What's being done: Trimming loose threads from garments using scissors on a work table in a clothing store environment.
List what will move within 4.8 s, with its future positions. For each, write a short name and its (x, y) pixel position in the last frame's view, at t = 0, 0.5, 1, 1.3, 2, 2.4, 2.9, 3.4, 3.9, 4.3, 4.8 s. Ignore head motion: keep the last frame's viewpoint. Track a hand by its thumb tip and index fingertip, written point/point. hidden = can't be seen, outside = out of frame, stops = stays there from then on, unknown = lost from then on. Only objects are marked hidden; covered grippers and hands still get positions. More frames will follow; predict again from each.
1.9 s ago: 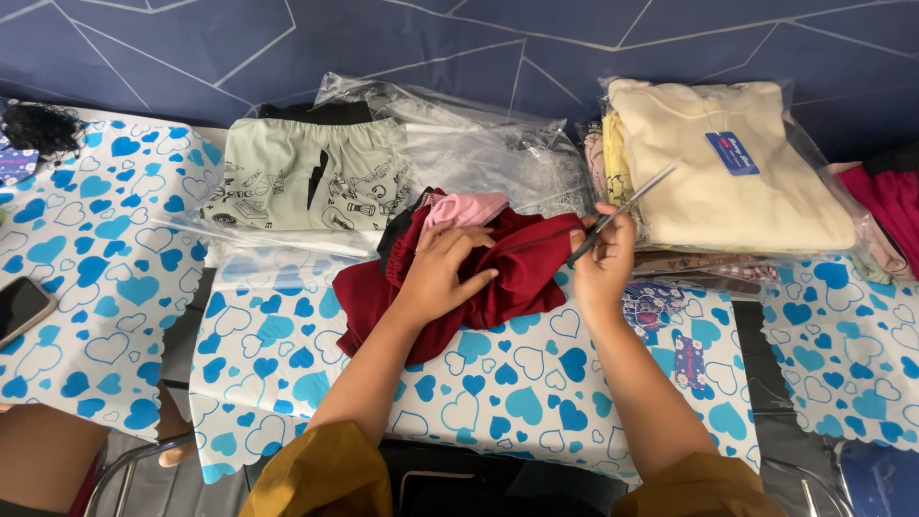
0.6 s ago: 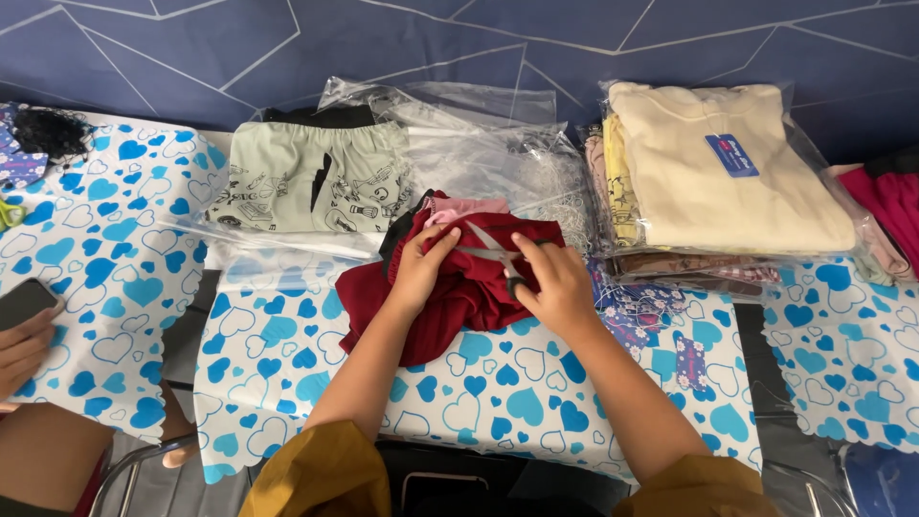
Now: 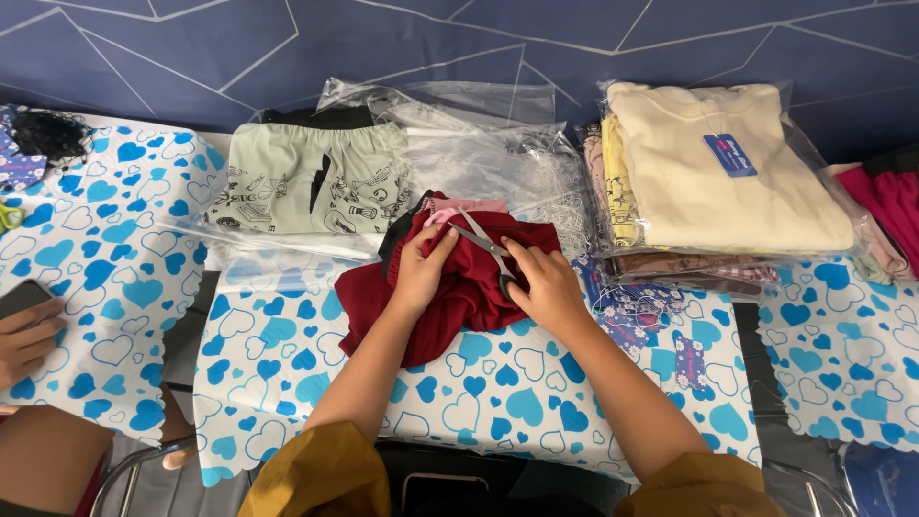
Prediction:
black-handled scissors: (494, 250) (495, 249) (496, 248) (495, 248) (521, 234) (496, 249) (496, 249) (497, 249) (505, 242) (517, 235) (503, 250)
right hand: (510, 280)/(504, 240) (511, 278)/(505, 239) (508, 279)/(504, 241) (511, 277)/(504, 242) (518, 256)/(535, 217) (510, 278)/(505, 234) (511, 280)/(506, 236) (513, 278)/(505, 236) (516, 272)/(518, 227) (524, 267)/(534, 217) (513, 278)/(519, 224)

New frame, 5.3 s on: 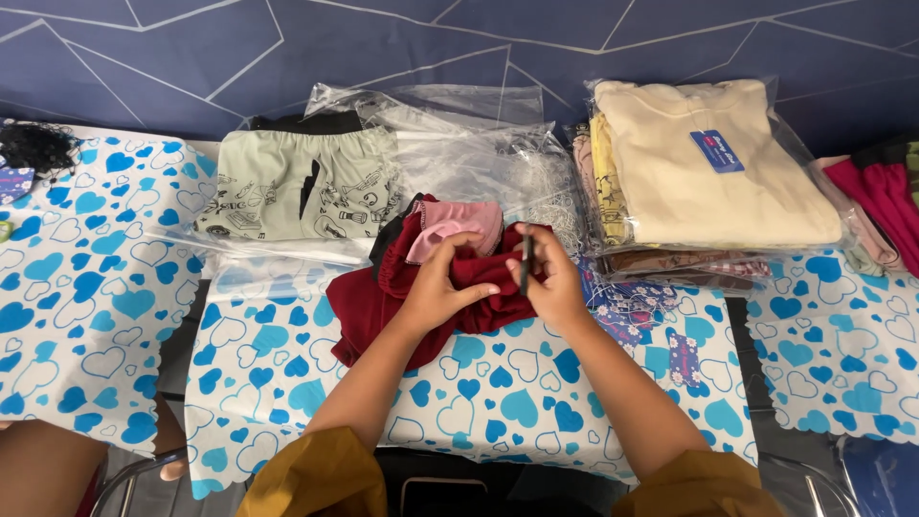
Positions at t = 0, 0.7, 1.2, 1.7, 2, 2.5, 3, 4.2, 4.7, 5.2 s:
black-handled scissors: (527, 250) (549, 230) (512, 241) (491, 245) (501, 238) (494, 246) (499, 242) (500, 242) (495, 247) (502, 238)
left hand: (498, 293)/(481, 236) (464, 243)/(471, 254) (450, 239)/(461, 247) (449, 235)/(460, 231) (448, 234)/(458, 225) (456, 237)/(460, 227) (458, 240)/(462, 234) stops
right hand: (506, 265)/(519, 229) (528, 247)/(548, 216) (506, 262)/(520, 228) (506, 273)/(502, 234) (511, 268)/(511, 226) (508, 272)/(502, 229) (510, 270)/(506, 233) (513, 270)/(509, 221) (511, 271)/(507, 225) (518, 267)/(513, 221)

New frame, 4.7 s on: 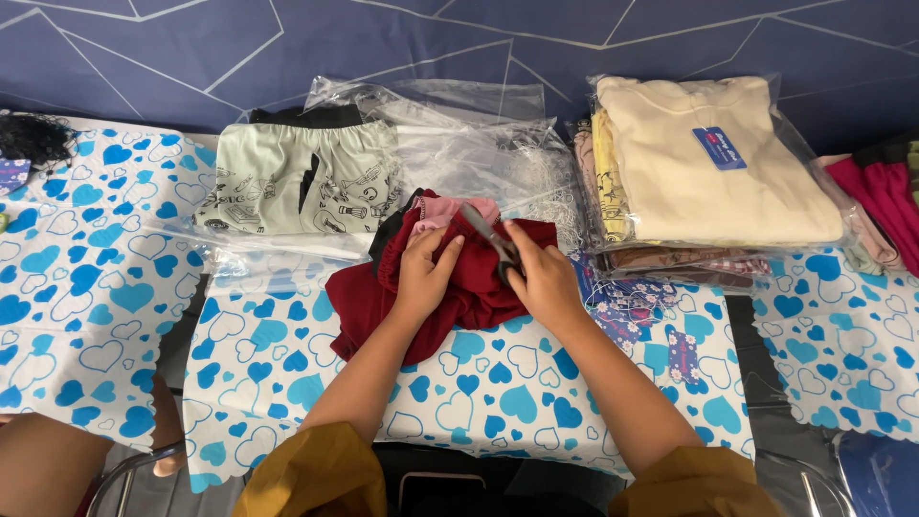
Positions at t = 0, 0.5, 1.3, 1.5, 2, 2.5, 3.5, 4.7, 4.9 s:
black-handled scissors: (497, 243) (504, 235) (490, 243) (505, 234) (489, 242) (504, 234) (490, 246) (536, 235) (553, 237)
left hand: (459, 237)/(465, 229) (460, 238)/(465, 230) (444, 224)/(453, 218) (434, 220)/(443, 211) (432, 220)/(440, 210) (432, 219)/(440, 206) (460, 236)/(469, 231) (474, 256)/(490, 259) (499, 286)/(500, 261)
right hand: (512, 267)/(509, 221) (519, 264)/(515, 217) (506, 270)/(501, 222) (517, 261)/(519, 217) (509, 270)/(499, 224) (512, 261)/(517, 217) (507, 271)/(501, 225) (507, 258)/(518, 234) (526, 251)/(538, 234)

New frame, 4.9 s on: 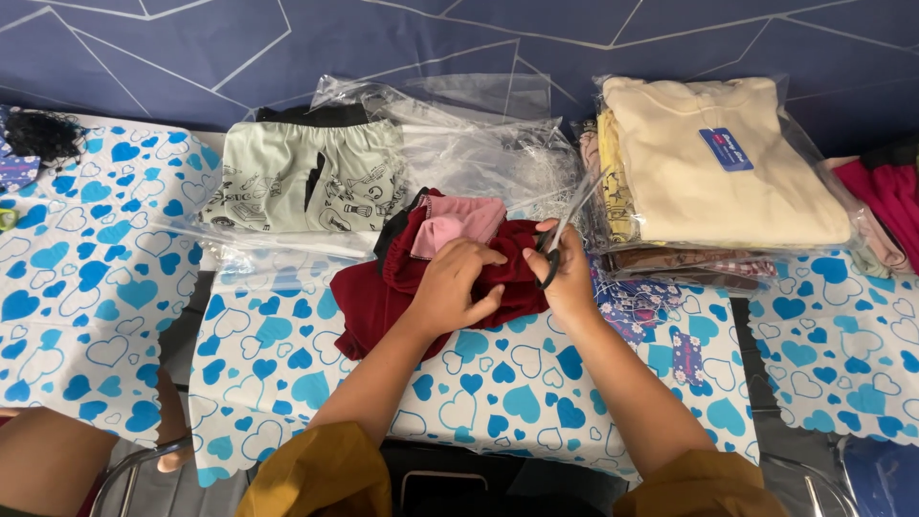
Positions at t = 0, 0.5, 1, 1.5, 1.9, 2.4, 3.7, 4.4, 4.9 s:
black-handled scissors: (557, 237) (556, 241) (509, 241) (494, 252) (504, 248) (503, 247) (493, 253) stops
left hand: (503, 286)/(504, 261) (504, 274)/(489, 244) (468, 245)/(475, 246) (466, 245)/(472, 254) (455, 241)/(465, 259) (456, 240)/(468, 260) (470, 240)/(474, 236) (464, 235)/(471, 233) (462, 234)/(471, 233)
right hand: (529, 251)/(541, 233) (522, 258)/(530, 236) (527, 276)/(526, 244) (516, 278)/(512, 247) (525, 277)/(520, 247) (520, 275)/(516, 243) (505, 284)/(500, 254) stops

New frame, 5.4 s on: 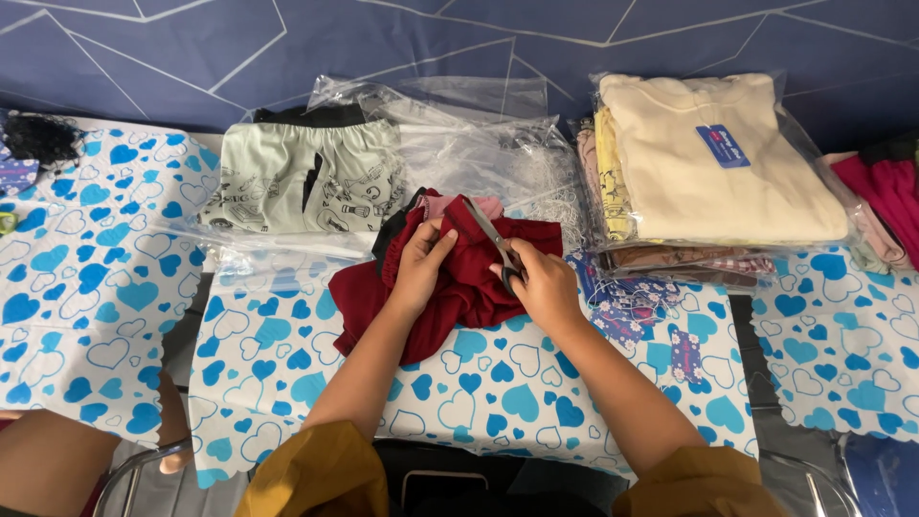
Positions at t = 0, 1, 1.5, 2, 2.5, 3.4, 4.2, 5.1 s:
left hand: (455, 231)/(463, 228) (457, 236)/(463, 237) (458, 235)/(465, 235) (460, 235)/(467, 235) (459, 235)/(467, 235) (487, 262)/(474, 233) (437, 237)/(439, 247) (436, 229)/(427, 245)
right hand: (508, 272)/(508, 241) (509, 278)/(506, 249) (517, 276)/(512, 248) (520, 282)/(512, 254) (514, 283)/(506, 259) (504, 261)/(519, 240) (501, 276)/(507, 220) (507, 272)/(512, 218)

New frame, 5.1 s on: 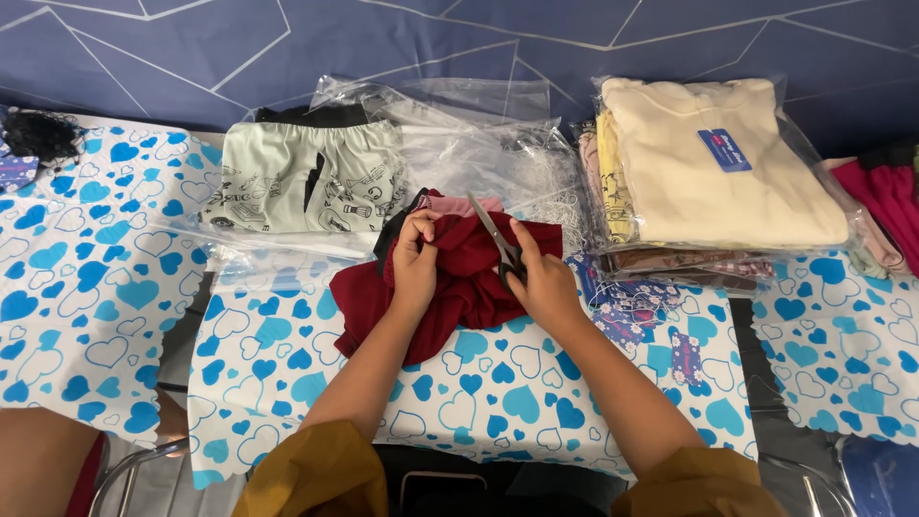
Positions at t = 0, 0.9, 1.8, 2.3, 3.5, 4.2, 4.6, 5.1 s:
left hand: (438, 229)/(430, 245) (472, 245)/(438, 248) (442, 227)/(448, 226) (458, 238)/(458, 232) (459, 237)/(443, 223) (457, 241)/(441, 221) (445, 249)/(442, 209) (443, 249)/(439, 208)

